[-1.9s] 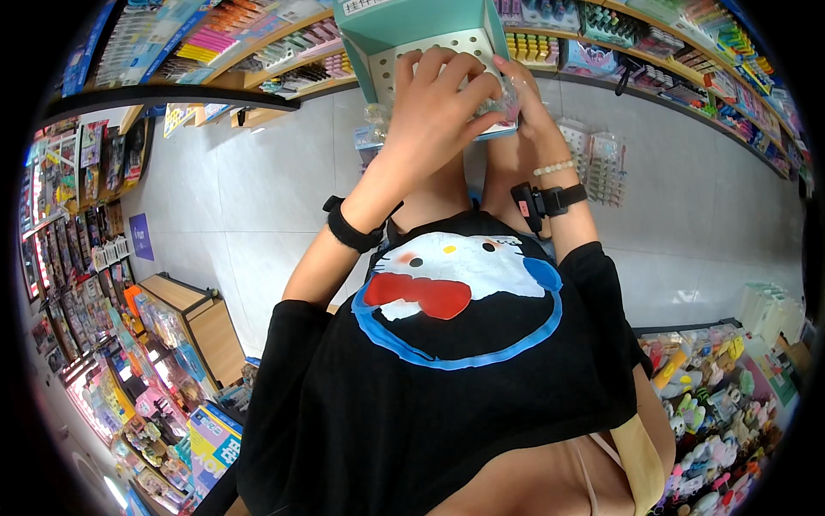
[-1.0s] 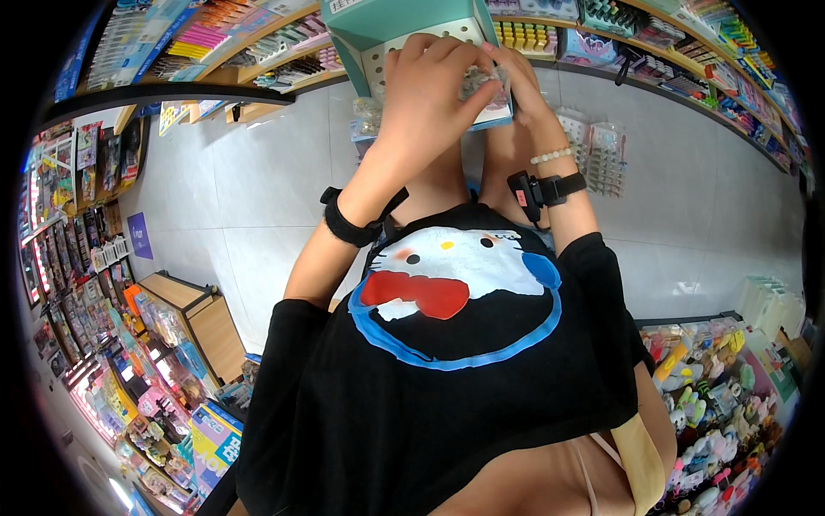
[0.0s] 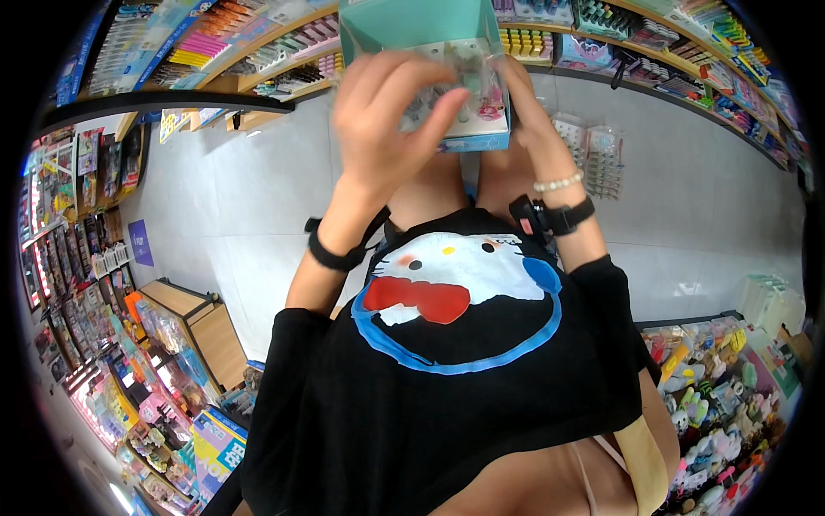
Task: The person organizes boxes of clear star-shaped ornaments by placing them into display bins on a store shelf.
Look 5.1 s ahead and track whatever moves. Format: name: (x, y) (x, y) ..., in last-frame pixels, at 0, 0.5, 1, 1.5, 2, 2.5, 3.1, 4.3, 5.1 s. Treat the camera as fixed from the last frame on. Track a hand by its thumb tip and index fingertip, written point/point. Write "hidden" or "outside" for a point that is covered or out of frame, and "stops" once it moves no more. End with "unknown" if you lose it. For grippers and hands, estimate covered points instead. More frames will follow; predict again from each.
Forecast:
teal display box of wrapped charm pens: (428, 67) (387, 69) (381, 77) (390, 76) (389, 77) (391, 75) (395, 73) (448, 73) (445, 72)
left hand: (460, 96)/(449, 81) (446, 134)/(424, 133) (400, 158)/(379, 163) (394, 119)/(360, 107) (402, 118)/(354, 111) (425, 108)/(400, 94) (415, 98)/(404, 93) (342, 139)/(311, 106) (411, 149)/(404, 121)
right hand: (497, 59)/(485, 56) (466, 56)/(458, 49) (476, 53)/(446, 55) (473, 69)/(463, 70) (469, 71)/(468, 74) (470, 68)/(465, 66) (472, 67)/(460, 58) (531, 81)/(511, 81) (518, 81)/(503, 74)

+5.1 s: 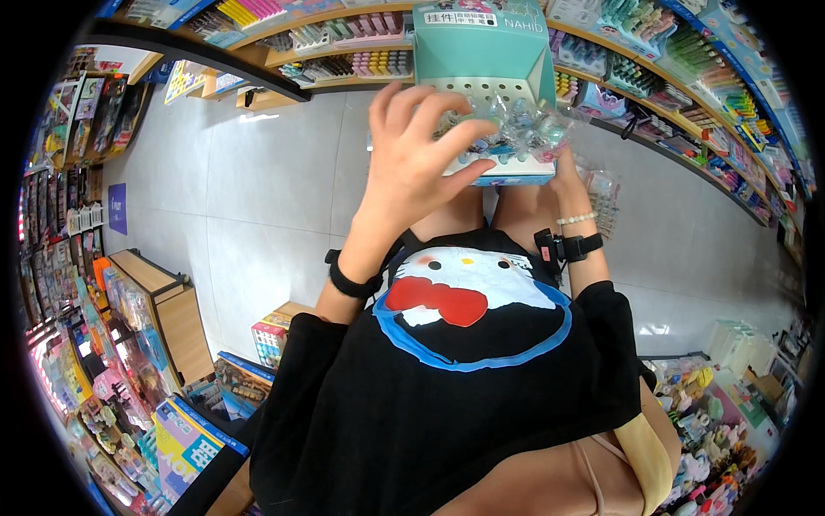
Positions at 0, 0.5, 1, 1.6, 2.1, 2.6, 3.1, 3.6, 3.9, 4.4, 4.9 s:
left hand: (477, 159)/(485, 132) (487, 151)/(492, 133) (497, 144)/(505, 131) (493, 136)/(491, 128) (488, 132)/(494, 120) (505, 153)/(514, 139) (499, 154)/(510, 143) (497, 151)/(508, 145) (442, 101)/(446, 83) (427, 140)/(437, 123) (430, 139)/(434, 127)

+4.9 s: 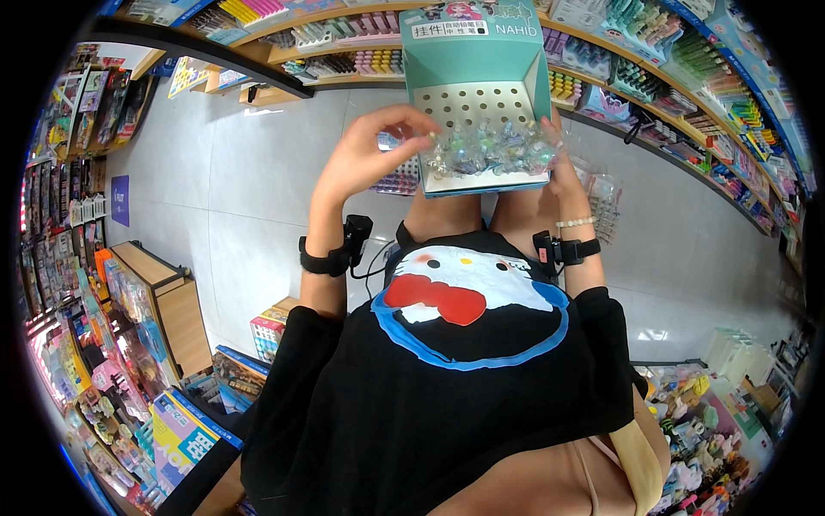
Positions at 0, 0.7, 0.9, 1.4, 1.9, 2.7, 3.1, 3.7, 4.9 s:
teal display box of wrapped charm pens: (477, 103) (475, 103) (473, 102) (471, 103) (467, 103) (466, 93) (338, 79) hidden hidden
left hand: (427, 141)/(432, 130) (495, 162)/(502, 113) (518, 182)/(538, 124) (530, 172)/(540, 127) (547, 159)/(547, 133) (404, 184)/(379, 158) (310, 177)/(315, 167) (90, 106)/(124, 69) unknown
right hand: (544, 118)/(528, 111) (542, 119)/(522, 111) (539, 119)/(518, 110) (538, 118)/(518, 109) (535, 125)/(519, 109) (536, 117)/(524, 102) (396, 97)/(424, 63) (393, 42)/(368, 5) (615, 131)/(582, 107)

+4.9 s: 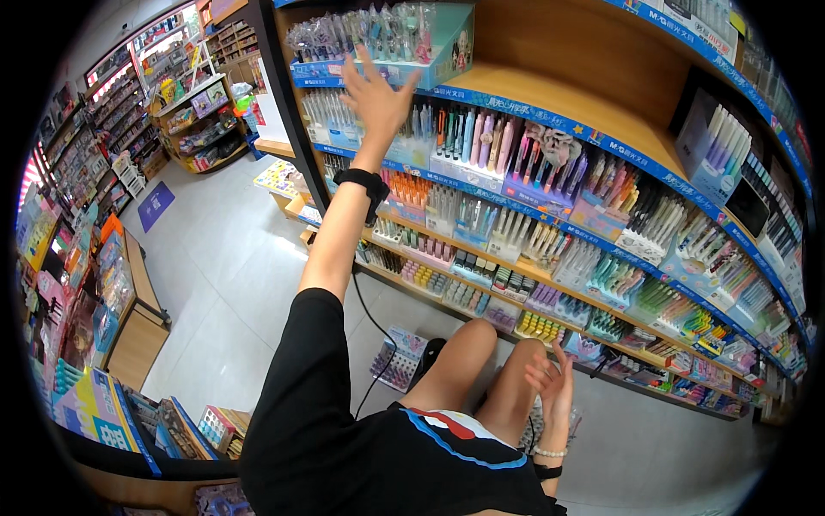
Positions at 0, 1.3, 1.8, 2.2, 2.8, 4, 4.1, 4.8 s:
teal display box of wrapped charm pens: (415, 45) (401, 48) (395, 64) hidden hidden (411, 43) stops
blue-topped display box of purple pens: (400, 359) (400, 359) (400, 359) (400, 359) (400, 359) (393, 307) (393, 300) (392, 280)
left hand: (415, 71)/(350, 56) (429, 77)/(367, 53) (420, 80)/(369, 66) (421, 76)/(368, 62) (389, 287)/(384, 274) (373, 305)/(375, 297) (371, 299)/(373, 291) (347, 261)/(342, 254)
right hand: (571, 359)/(553, 344) (560, 365)/(542, 353) (560, 364)/(542, 352) (555, 361)/(537, 351) (561, 347)/(544, 342) (605, 383)/(594, 381) (602, 388)/(592, 388) (486, 463)/(477, 469)

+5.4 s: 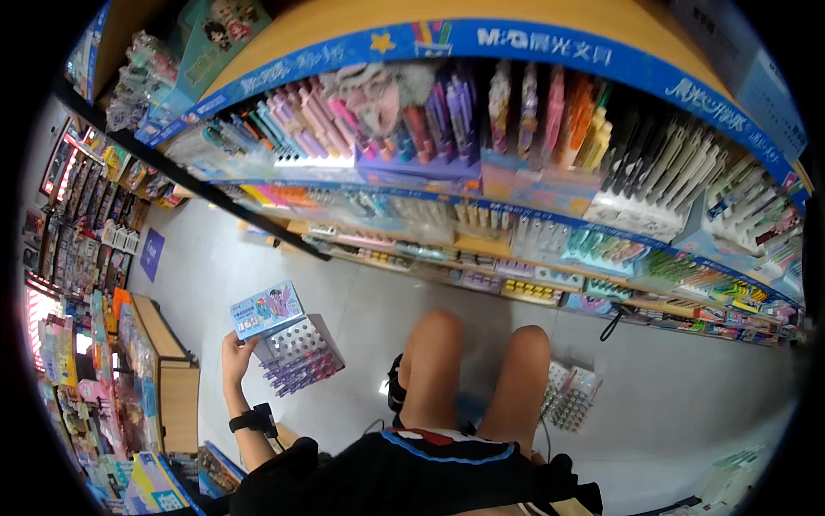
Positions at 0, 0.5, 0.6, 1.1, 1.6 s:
blue-topped display box of purple pens: (289, 341) (394, 356) (434, 390) (537, 426) (499, 378)
left hand: (256, 338)/(255, 332) (337, 331)/(333, 323) (368, 338)/(363, 326) (489, 377)/(466, 358) (459, 350)/(446, 327)
right hand: (505, 425)/(501, 429) (599, 392)/(601, 375) (610, 391)/(611, 360) (565, 426)/(574, 369) (531, 372)/(531, 334)

